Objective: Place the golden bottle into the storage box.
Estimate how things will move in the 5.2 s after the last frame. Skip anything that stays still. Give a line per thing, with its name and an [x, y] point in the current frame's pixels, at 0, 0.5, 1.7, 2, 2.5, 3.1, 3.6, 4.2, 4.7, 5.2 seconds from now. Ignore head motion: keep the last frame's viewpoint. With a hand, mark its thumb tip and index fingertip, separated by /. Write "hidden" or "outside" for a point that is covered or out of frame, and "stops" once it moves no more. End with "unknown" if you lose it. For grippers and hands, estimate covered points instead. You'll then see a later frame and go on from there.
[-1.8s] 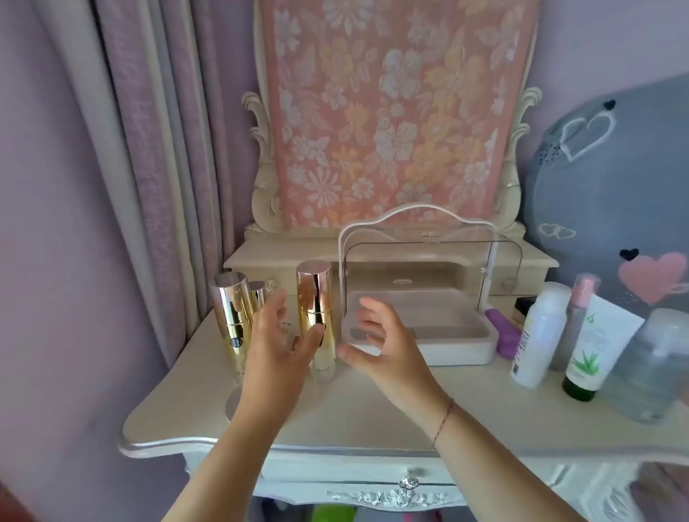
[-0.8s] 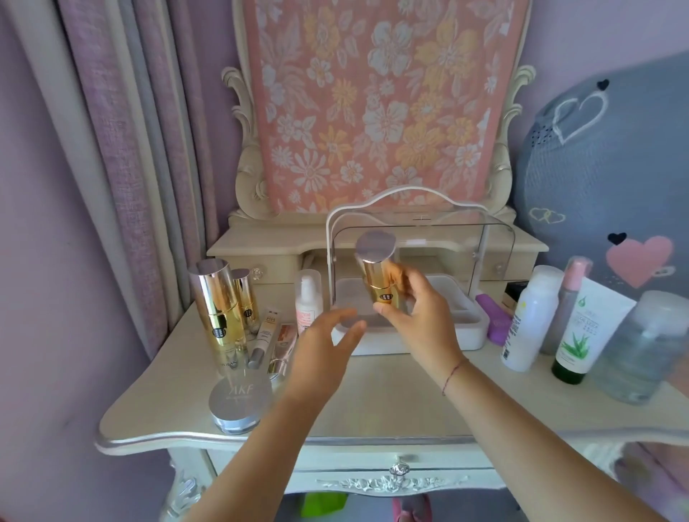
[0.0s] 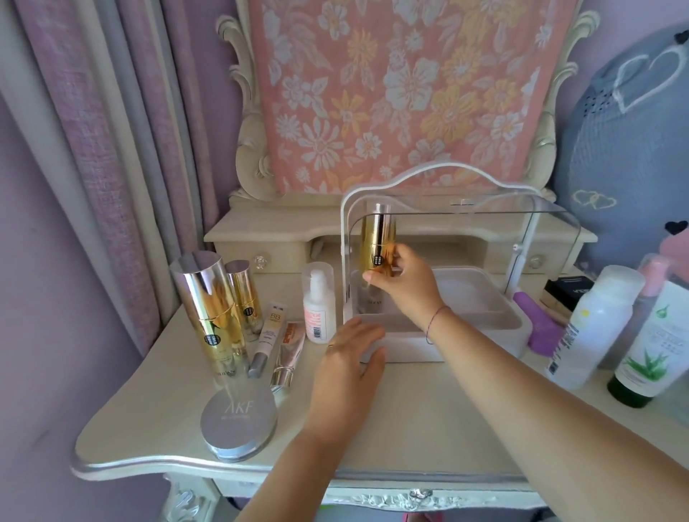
tall golden bottle: [211, 317] [211, 317] [319, 280] [410, 295] [416, 260] [401, 260] [398, 260] [397, 259] [391, 262] [391, 262]
left hand: [378, 347]/[386, 325] [367, 348]/[363, 314] [304, 323]/[311, 280] [388, 340]/[393, 300] [376, 352]/[389, 328] [375, 353]/[388, 328] [375, 353]/[389, 326] [377, 353]/[389, 324] [358, 366]/[369, 331] [238, 307]/[214, 286]
right hand: [363, 273]/[375, 252] [371, 277]/[402, 253] [297, 320]/[313, 272] [390, 325]/[404, 285] [396, 275]/[407, 255] [385, 273]/[395, 254] [382, 288]/[392, 264] [383, 285]/[397, 263] [381, 289]/[401, 270] [280, 321]/[298, 294]

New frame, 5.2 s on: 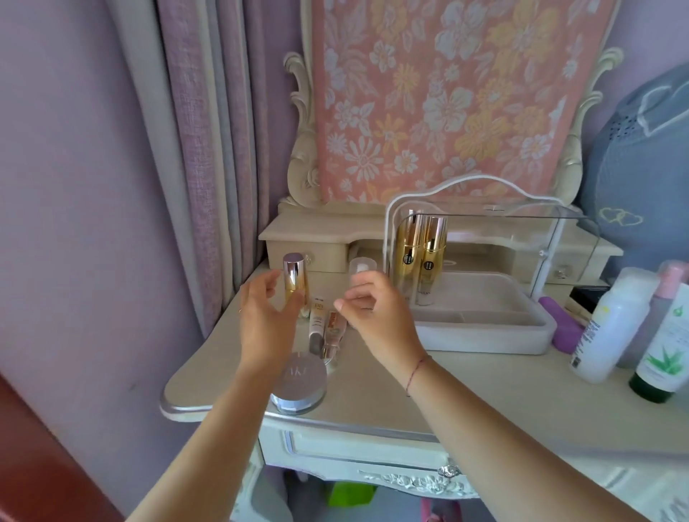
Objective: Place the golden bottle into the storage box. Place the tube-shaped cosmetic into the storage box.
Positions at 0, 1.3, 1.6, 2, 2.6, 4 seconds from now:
small golden bottle: [296, 284] [448, 273] [441, 263] [434, 274] [428, 273] [428, 273]
white BB cream tube: [317, 326] [317, 326] [317, 326] [317, 326] [317, 326] [431, 263]
left hand: [298, 288]/[279, 270] [416, 323]/[423, 305] [416, 347]/[423, 325] [413, 347]/[422, 319] [415, 342]/[418, 311] [407, 328]/[404, 311]
right hand: [335, 300]/[349, 280] [429, 290]/[440, 267] [424, 278]/[433, 266] [414, 290]/[435, 275] [426, 283]/[442, 276] [424, 267]/[422, 263]

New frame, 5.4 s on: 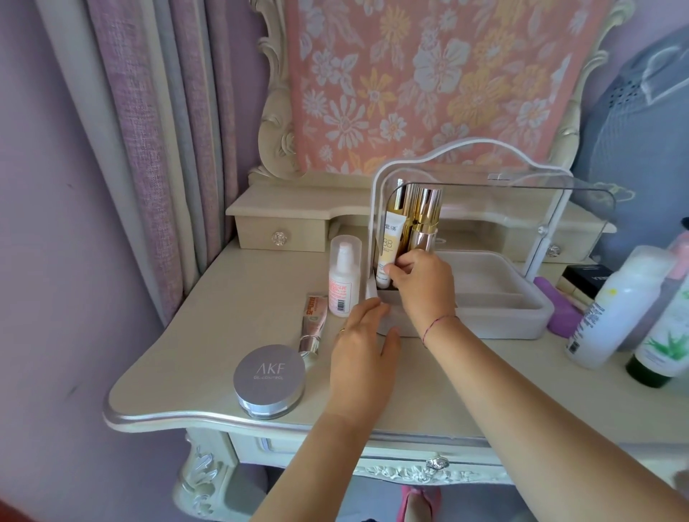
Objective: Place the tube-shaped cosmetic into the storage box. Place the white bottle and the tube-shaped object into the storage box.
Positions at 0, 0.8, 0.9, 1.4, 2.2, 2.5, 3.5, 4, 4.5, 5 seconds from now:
silver and orange tube: [312, 326] [302, 295] [292, 285] [368, 266] [411, 247] [408, 247] [405, 255] stops
white spray bottle: [619, 307] [619, 307] [619, 307] [619, 307] [619, 307] [619, 307] [619, 307] [619, 307] [614, 302] [594, 305]
left hand: [389, 328]/[389, 302] [302, 317]/[290, 313] [293, 301]/[281, 306] [364, 291]/[371, 297] [390, 337]/[398, 306] [391, 336]/[397, 306] [391, 337]/[396, 304] [458, 348]/[460, 311] [459, 336]/[467, 309] [432, 326]/[460, 309]
right hand: [388, 262]/[391, 264] [362, 292]/[368, 287] [340, 303]/[343, 298] [366, 270]/[365, 283] [415, 243]/[412, 248] [418, 244]/[410, 246] [424, 263]/[432, 266] [582, 315]/[597, 314] [579, 316]/[607, 305] [557, 322]/[582, 301]

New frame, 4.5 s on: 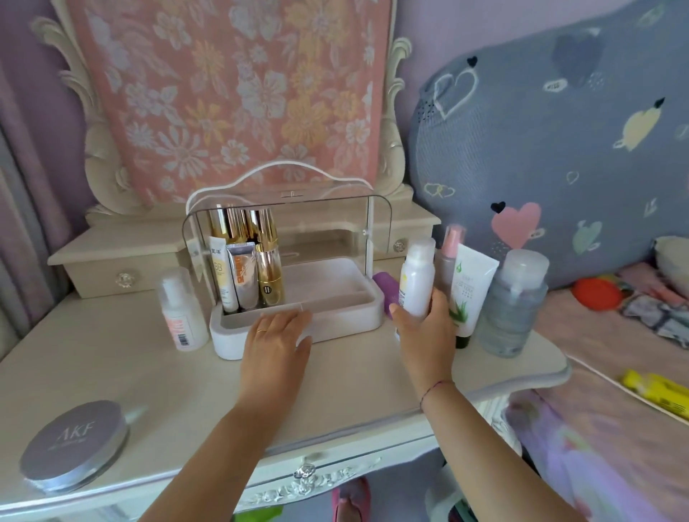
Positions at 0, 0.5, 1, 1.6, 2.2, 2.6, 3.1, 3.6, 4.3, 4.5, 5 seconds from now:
white spray bottle: [416, 285] [388, 292] [309, 250] [294, 254] [292, 252] [292, 251] [285, 220] stops
white aloe tube with green cap: [468, 295] [468, 295] [468, 295] [468, 295] [468, 295] [468, 295] [468, 295] [468, 295] [437, 288] [349, 265] [294, 260]
left hand: [301, 343]/[306, 316] [275, 340]/[297, 317] [276, 345]/[300, 320] [280, 342]/[302, 317] [283, 339]/[303, 317] [285, 338]/[304, 318] [286, 334]/[301, 319] [285, 335]/[300, 319] [285, 336]/[302, 319] [286, 332]/[303, 317] [286, 330]/[307, 315]
right hand: [393, 302]/[415, 289] [365, 312]/[383, 290] [297, 271]/[314, 261] [285, 279]/[300, 259] [283, 277]/[298, 264] [285, 281]/[297, 266] [367, 288]/[375, 272] [463, 314]/[488, 295] [420, 312]/[429, 296] [339, 296]/[348, 276] [290, 280]/[302, 274]

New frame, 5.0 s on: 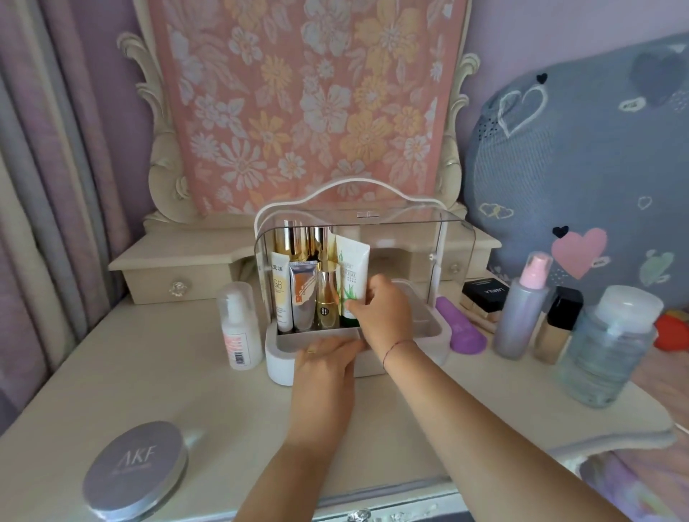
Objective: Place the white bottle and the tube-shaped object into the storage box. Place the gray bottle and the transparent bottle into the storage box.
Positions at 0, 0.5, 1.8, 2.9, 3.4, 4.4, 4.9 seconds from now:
gray bottle with pink cap: [522, 307] [522, 307] [522, 307] [522, 307] [523, 303] [387, 291] [372, 279]
left hand: [348, 356]/[372, 342] [347, 356]/[369, 340] [296, 326]/[297, 287] [306, 331]/[305, 286] [382, 388]/[383, 357] [376, 395]/[380, 353] [376, 393]/[379, 352]
right hand: [348, 300]/[361, 295] [350, 306]/[357, 295] [342, 298]/[355, 295] [342, 301]/[360, 287] [488, 317]/[541, 294] [375, 306]/[386, 279] [359, 297]/[369, 278]

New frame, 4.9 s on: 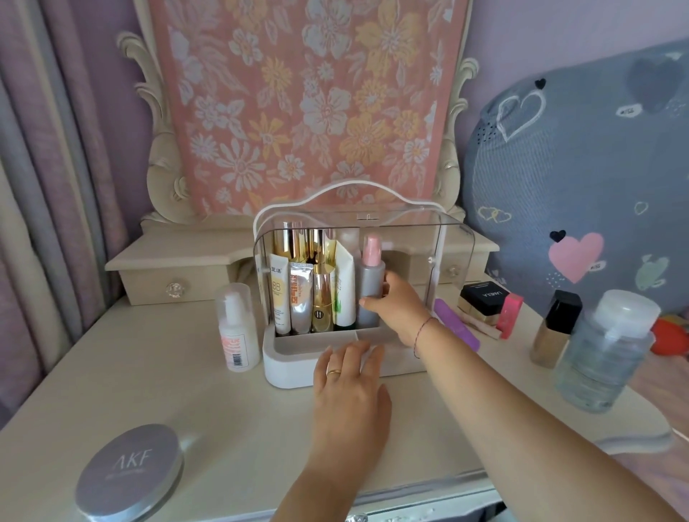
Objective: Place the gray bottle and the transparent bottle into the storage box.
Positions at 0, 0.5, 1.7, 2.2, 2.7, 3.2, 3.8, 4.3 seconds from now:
wide transparent bottle: [606, 351] [606, 351] [606, 351] [605, 349] [442, 318] [411, 275] [406, 272] [399, 277]
right hand: [358, 300]/[368, 281] [359, 307]/[367, 288] [556, 342]/[600, 320] [563, 359]/[609, 352] [411, 356]/[450, 309] [388, 290]/[425, 269] [397, 295]/[433, 275] [400, 307]/[394, 292]

